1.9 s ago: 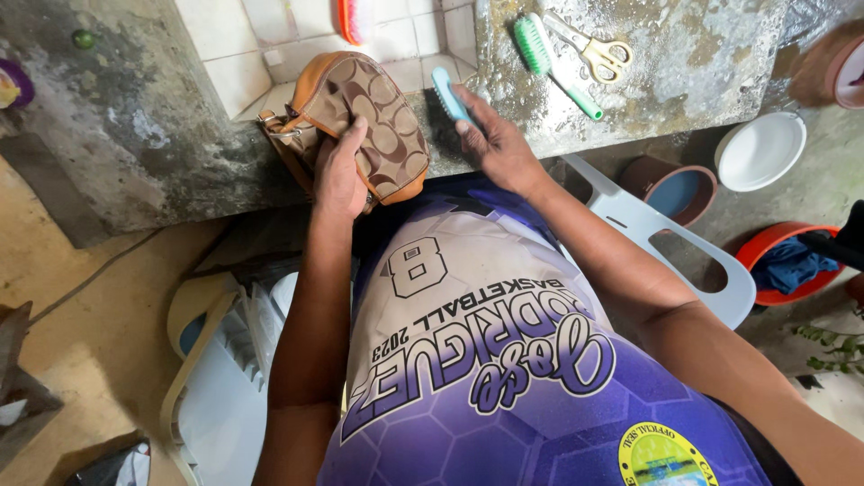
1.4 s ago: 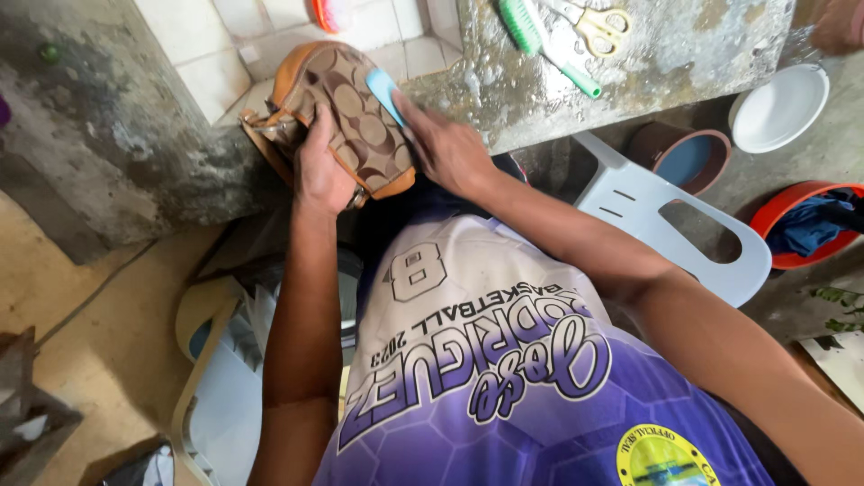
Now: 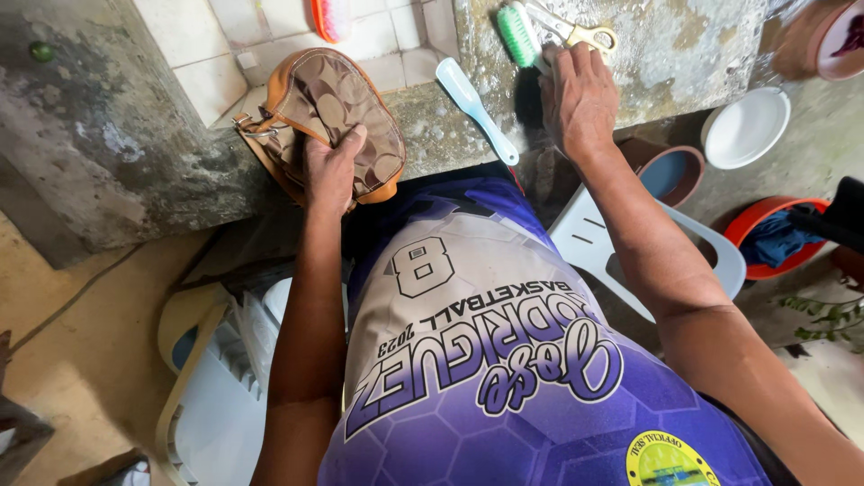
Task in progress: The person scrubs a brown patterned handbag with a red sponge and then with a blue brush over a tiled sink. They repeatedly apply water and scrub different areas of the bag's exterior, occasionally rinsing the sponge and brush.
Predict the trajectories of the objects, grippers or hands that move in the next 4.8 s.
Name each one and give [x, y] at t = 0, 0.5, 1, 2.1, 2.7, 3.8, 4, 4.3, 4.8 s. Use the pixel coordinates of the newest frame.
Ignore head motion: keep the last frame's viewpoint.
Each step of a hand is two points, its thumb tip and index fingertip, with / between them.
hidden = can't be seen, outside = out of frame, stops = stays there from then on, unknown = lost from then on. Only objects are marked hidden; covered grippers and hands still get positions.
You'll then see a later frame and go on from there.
brown patterned handbag: [331, 124] [325, 121] [323, 125] [335, 111] [332, 115] [330, 147] [329, 158] [312, 151] [315, 124]
green and white brush: [533, 51] hidden hidden [375, 23] [436, 132] [409, 56] [411, 49] [423, 55] [418, 77]
left hand: [359, 131]/[350, 112] [356, 125]/[352, 106] [348, 112]/[355, 102] [353, 101]/[351, 103] [351, 102]/[353, 104] [331, 143]/[333, 124] [338, 148]/[339, 143] [336, 148]/[330, 132] [321, 119]/[318, 100]

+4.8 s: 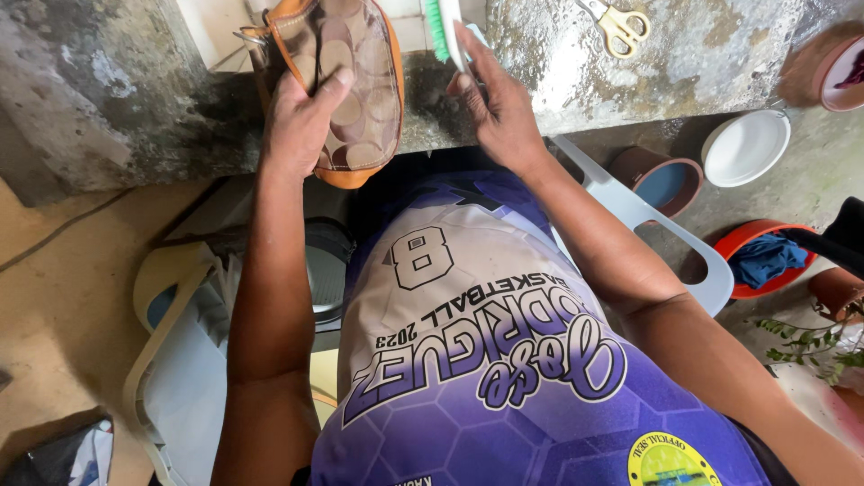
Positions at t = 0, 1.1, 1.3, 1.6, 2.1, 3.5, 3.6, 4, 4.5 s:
brown patterned handbag: [337, 84] [353, 65] [354, 76] [325, 92] [307, 98] [311, 71] [305, 75] [309, 62] [310, 68]
green and white brush: [452, 43] [436, 41] [455, 35] [498, 50] [549, 71] hidden hidden [399, 87] [375, 37]
left hand: [346, 78]/[343, 57] [354, 49]/[355, 16] [357, 67]/[352, 28] [343, 124]/[326, 76] [350, 125]/[323, 102] [343, 73]/[329, 81] [337, 68]/[321, 70] [336, 54]/[322, 47] [354, 56]/[342, 57]
right hand: [451, 81]/[458, 26] [388, 109]/[456, 6] [419, 72]/outside [497, 80]/[508, 28] [553, 97]/[562, 57] unknown

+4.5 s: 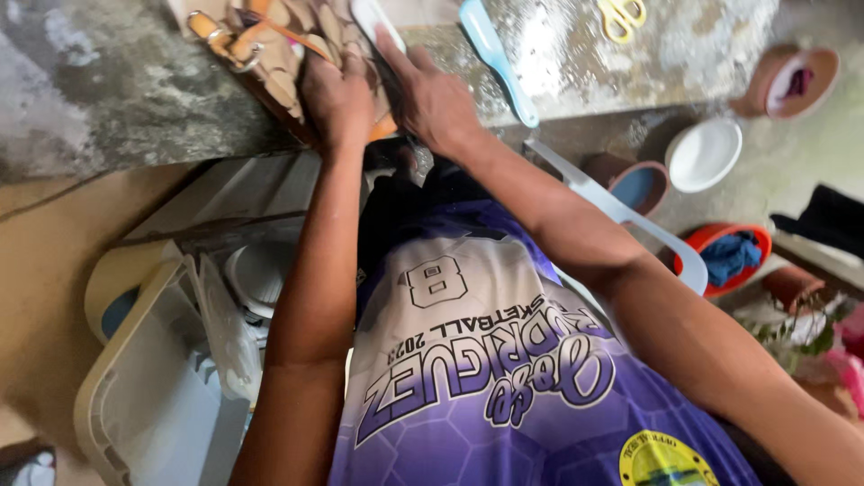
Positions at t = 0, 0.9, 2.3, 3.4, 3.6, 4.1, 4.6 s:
brown patterned handbag: [308, 61] [319, 55] [327, 54] [319, 47] [316, 52] [302, 49] [319, 52]
green and white brush: [382, 32] [421, 97] [424, 91] hidden hidden outside [427, 73]
right hand: [410, 108]/[396, 43] [424, 137]/[411, 74] [432, 142]/[417, 75] unknown

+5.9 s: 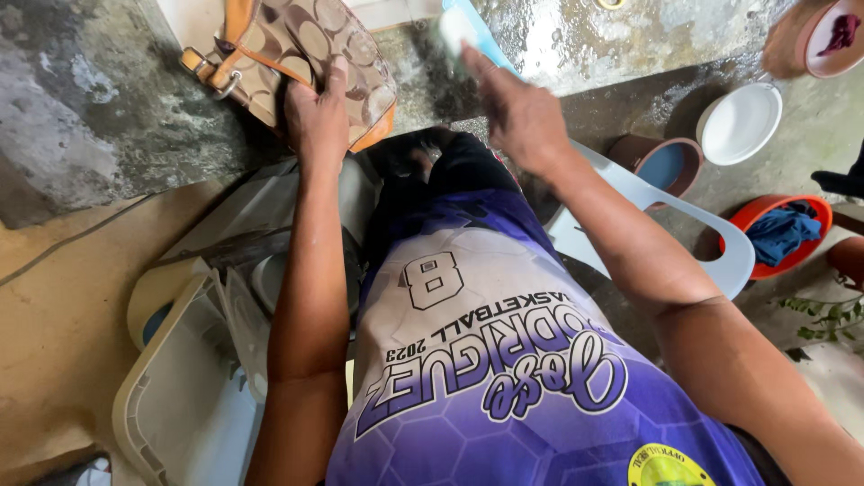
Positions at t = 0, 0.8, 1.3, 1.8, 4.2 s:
brown patterned handbag: [308, 73] [306, 78] [297, 87] [290, 75] [321, 76]
green and white brush: [462, 38] [589, 14] [582, 86] stops
left hand: [339, 62]/[324, 74] [327, 85]/[325, 87] [323, 97]/[322, 83] [317, 84]/[322, 84] [337, 85]/[344, 85]
right hand: [479, 96]/[464, 48] [552, 12]/outside unknown

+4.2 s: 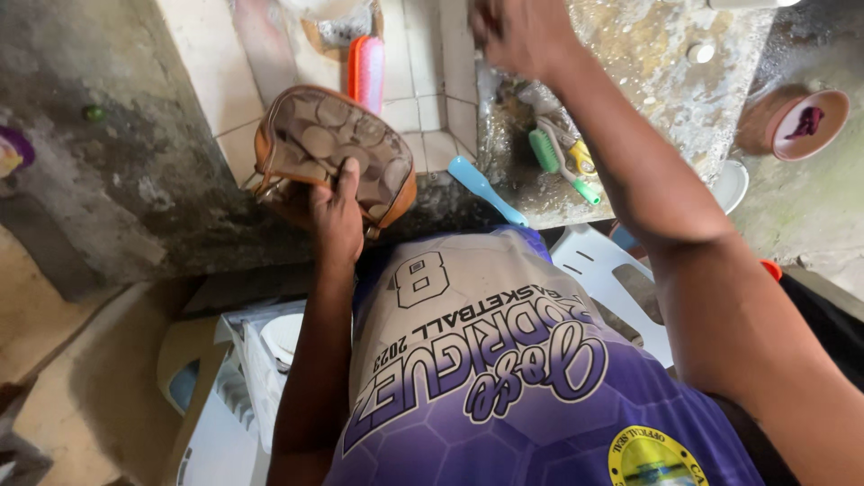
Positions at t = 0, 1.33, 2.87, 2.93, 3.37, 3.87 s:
brown patterned handbag: [335, 157] [351, 165] [358, 156] [359, 157] [373, 151] [373, 151]
left hand: [348, 163]/[354, 162] [369, 173]/[359, 172] [350, 164]/[363, 153] [351, 162]/[364, 152] [367, 155]/[376, 145] [364, 157]/[372, 144]
right hand: [503, 24]/outside [443, 193]/[382, 221] unknown

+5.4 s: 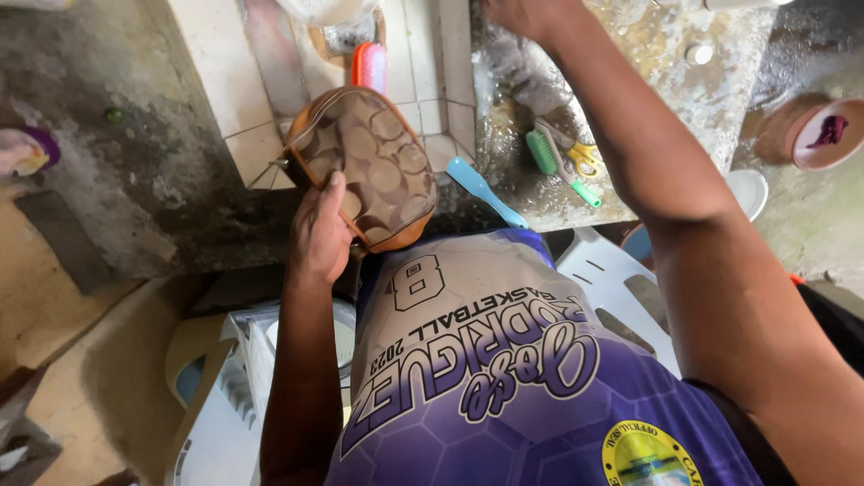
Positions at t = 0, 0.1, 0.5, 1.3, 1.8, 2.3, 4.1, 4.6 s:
brown patterned handbag: [365, 167] [363, 169] [372, 156] [372, 148] [368, 148] [371, 141] [316, 211] [299, 190]
light blue brush: [486, 193] [486, 193] [486, 193] [486, 193] [486, 193] [486, 193] hidden [306, 18]
left hand: [331, 178]/[352, 168] [332, 177]/[351, 168] [343, 164]/[363, 144] [351, 167]/[362, 147] [346, 173]/[357, 136] [351, 168]/[363, 132] [294, 217]/[321, 205] [262, 203]/[301, 198]

